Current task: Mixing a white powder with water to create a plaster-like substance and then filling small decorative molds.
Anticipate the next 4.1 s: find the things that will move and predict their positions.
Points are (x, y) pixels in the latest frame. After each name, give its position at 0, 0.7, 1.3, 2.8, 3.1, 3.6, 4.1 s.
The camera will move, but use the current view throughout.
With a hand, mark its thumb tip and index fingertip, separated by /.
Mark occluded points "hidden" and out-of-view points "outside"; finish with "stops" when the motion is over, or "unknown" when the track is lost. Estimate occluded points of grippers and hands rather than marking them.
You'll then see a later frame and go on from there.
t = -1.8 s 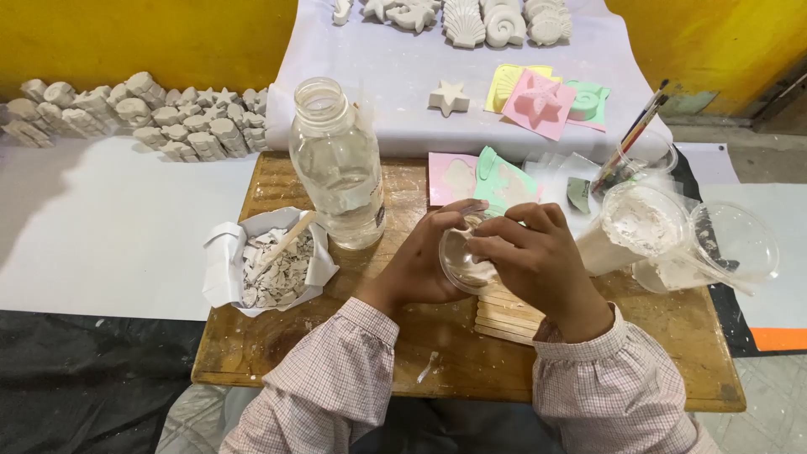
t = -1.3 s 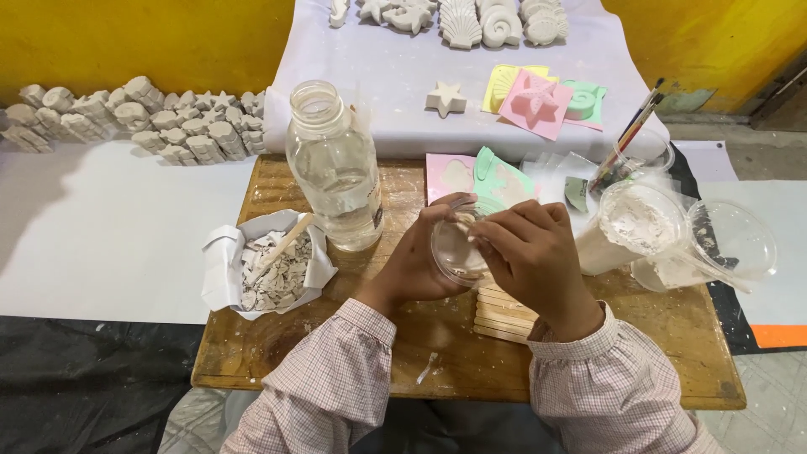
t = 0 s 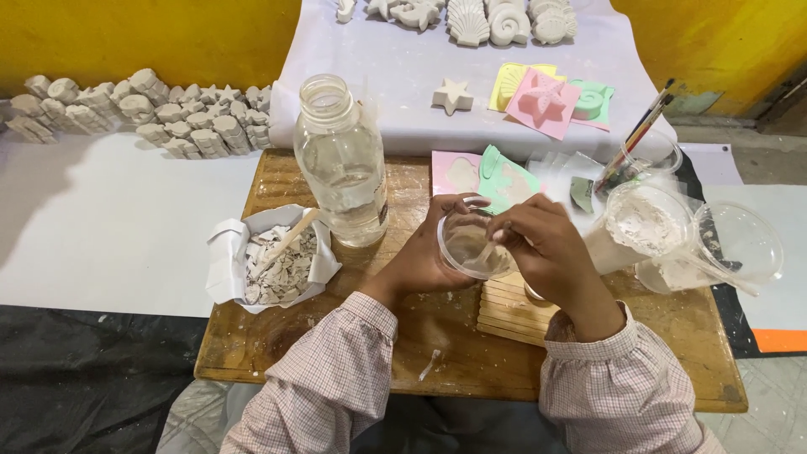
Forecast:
white plastic mixing spoon: (489, 248) (497, 228) (506, 231) (531, 230) (529, 233) (524, 236) (522, 236)
left hand: (486, 284)/(468, 214) (484, 286)/(469, 213) (485, 283)/(470, 211) (472, 280)/(468, 210) (469, 279)/(464, 206) stops
right hand: (495, 228)/(487, 235) (499, 221)/(490, 226) (540, 208)/(524, 217) (627, 185)/(596, 198) (615, 187)/(581, 201) (616, 183)/(580, 203) (594, 193)/(562, 209)

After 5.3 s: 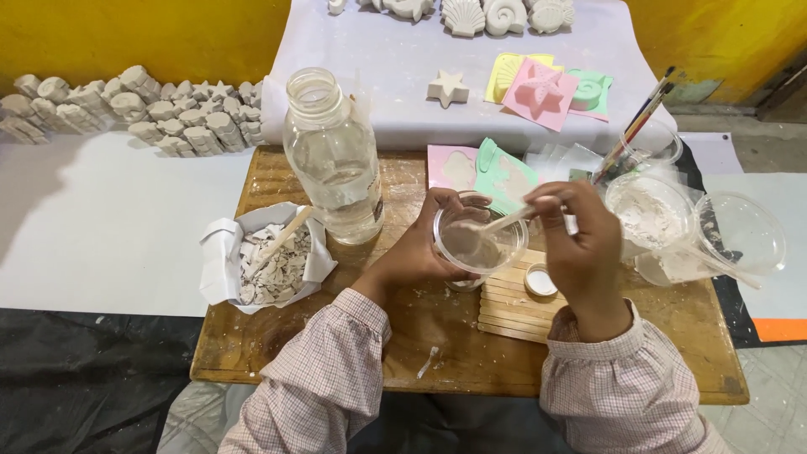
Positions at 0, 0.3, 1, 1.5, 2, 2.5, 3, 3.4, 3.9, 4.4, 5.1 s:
white plastic mixing spoon: (503, 223) (490, 241) (489, 242) (486, 240) (487, 237) (486, 232) (489, 232) (491, 252) (505, 227) (487, 236) (490, 228)
left hand: (481, 282)/(462, 210) (486, 286)/(467, 208) (479, 285)/(465, 208) (476, 279)/(466, 209) (473, 282)/(466, 210) (479, 284)/(470, 208) (477, 285)/(467, 210) (478, 285)/(469, 211) (492, 280)/(461, 210) (498, 280)/(462, 225) (493, 265)/(452, 236)
right hand: (542, 193)/(528, 207) (510, 211)/(505, 230) (485, 232)/(486, 239) (493, 229)/(485, 231) (494, 226)/(484, 229) (499, 220)/(490, 226) (502, 219)/(491, 224) (495, 236)/(487, 250) (518, 216)/(505, 221) (489, 225)/(476, 230) (499, 249)/(498, 238)

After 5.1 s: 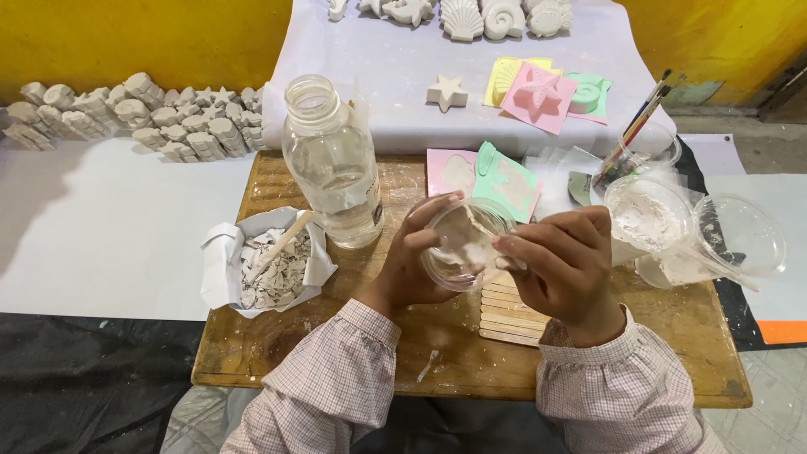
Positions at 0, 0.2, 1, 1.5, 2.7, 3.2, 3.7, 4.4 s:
clear plastic mixing cup: (465, 245) (460, 243) (460, 251) (462, 244) (459, 231) (447, 224) (441, 216) (428, 243)
white plastic mixing spoon: (484, 232) (477, 244) (461, 238) (465, 234) (459, 229) (464, 229) (462, 225) (452, 249)
left hand: (489, 269)/(447, 240) (480, 258)/(434, 245) (481, 265)/(437, 260) (485, 260)/(444, 244) (483, 257)/(440, 230) (478, 251)/(429, 216) (466, 251)/(420, 206) (455, 274)/(396, 227)
right hand: (494, 253)/(493, 242) (489, 270)/(488, 259) (471, 258)/(468, 250) (493, 245)/(484, 241) (477, 237)/(466, 240) (480, 223)/(470, 216) (586, 113)/(593, 94) (576, 102)/(569, 83)

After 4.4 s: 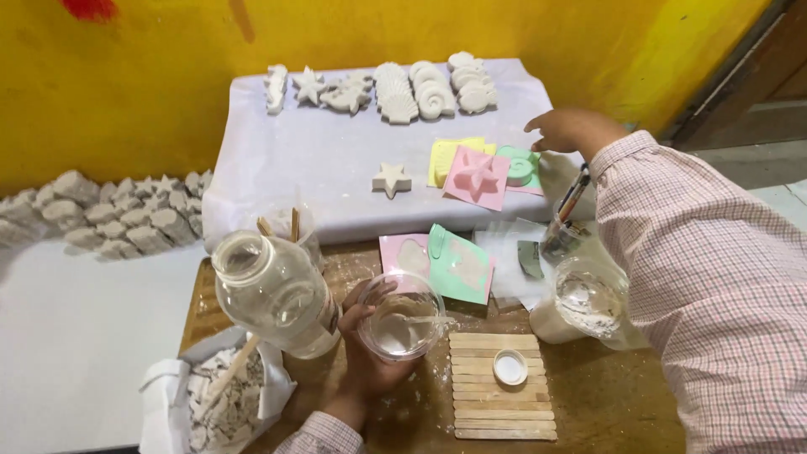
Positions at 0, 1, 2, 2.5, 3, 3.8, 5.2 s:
clear plastic mixing cup: (400, 317) (411, 298) (404, 262) (401, 260) (406, 259) (415, 266) (418, 279)
white plastic mixing spoon: (422, 320) (430, 305) (422, 264) (420, 261) (421, 263) (430, 267) (439, 285)
green and pink spiral shell mold: (521, 169) (579, 61) (557, 323) (491, 362) (432, 349) (426, 348) (434, 348)
left hand: (428, 342)/(366, 307) (438, 329)/(383, 290) (435, 278)/(377, 261) (432, 281)/(378, 267) (438, 283)/(384, 259) (443, 285)/(388, 270) (449, 295)/(397, 283)
right hand: (533, 149)/(526, 129) (594, 55)/(634, 28) (521, 317)/(506, 312) (497, 318)/(485, 309) (475, 367)/(461, 362) (417, 322)/(430, 310) (456, 285)/(472, 244)

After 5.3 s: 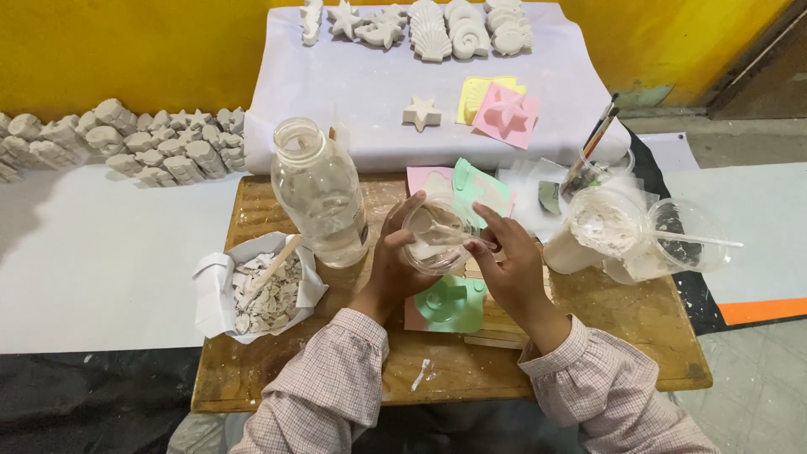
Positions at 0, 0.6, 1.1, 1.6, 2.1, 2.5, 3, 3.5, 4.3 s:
white plastic mixing spoon: (462, 236) (448, 241) (464, 231) (457, 228) (454, 236) (442, 233) (440, 232) (439, 229) (447, 226)
left hand: (463, 252)/(417, 237) (464, 253)/(425, 248) (455, 245)/(437, 235) (456, 244)/(429, 232) (455, 241)/(424, 228) (453, 237)/(420, 225) (452, 236)/(417, 223) (454, 239)/(422, 227) (456, 255)/(434, 237)
right hand: (470, 242)/(479, 208) (467, 256)/(461, 251) (491, 220)/(473, 227) (493, 232)/(478, 238) (485, 235)/(472, 242) (477, 248)/(466, 245) (470, 258)/(462, 253) (469, 250)/(460, 241) (468, 241)/(457, 235)

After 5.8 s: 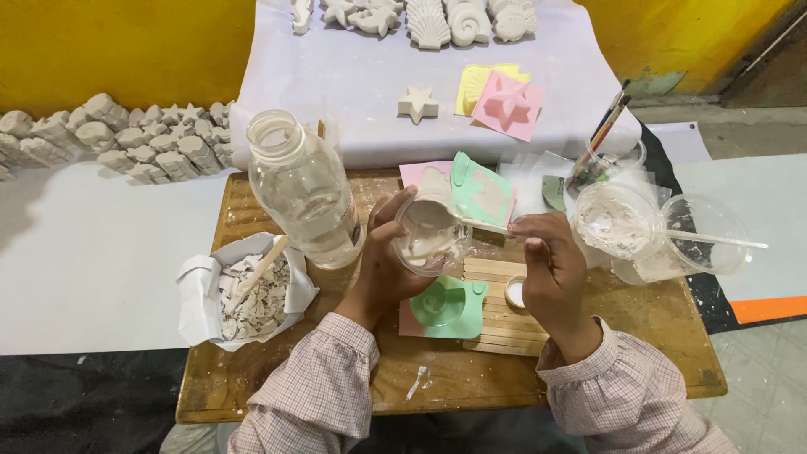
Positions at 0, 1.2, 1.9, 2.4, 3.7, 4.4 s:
white plastic mixing spoon: (464, 221) (444, 241) (443, 247) (445, 257) (436, 259) (434, 253)
left hand: (456, 249)/(409, 230) (458, 260)/(424, 243) (463, 257)/(423, 239) (462, 254)/(421, 235) (455, 250)/(408, 234) (457, 250)/(411, 233)
right hand: (538, 233)/(513, 230) (474, 246)/(460, 245) (473, 252)/(460, 249) (472, 247)/(458, 248) (451, 243)/(441, 244) (452, 244)/(443, 247)

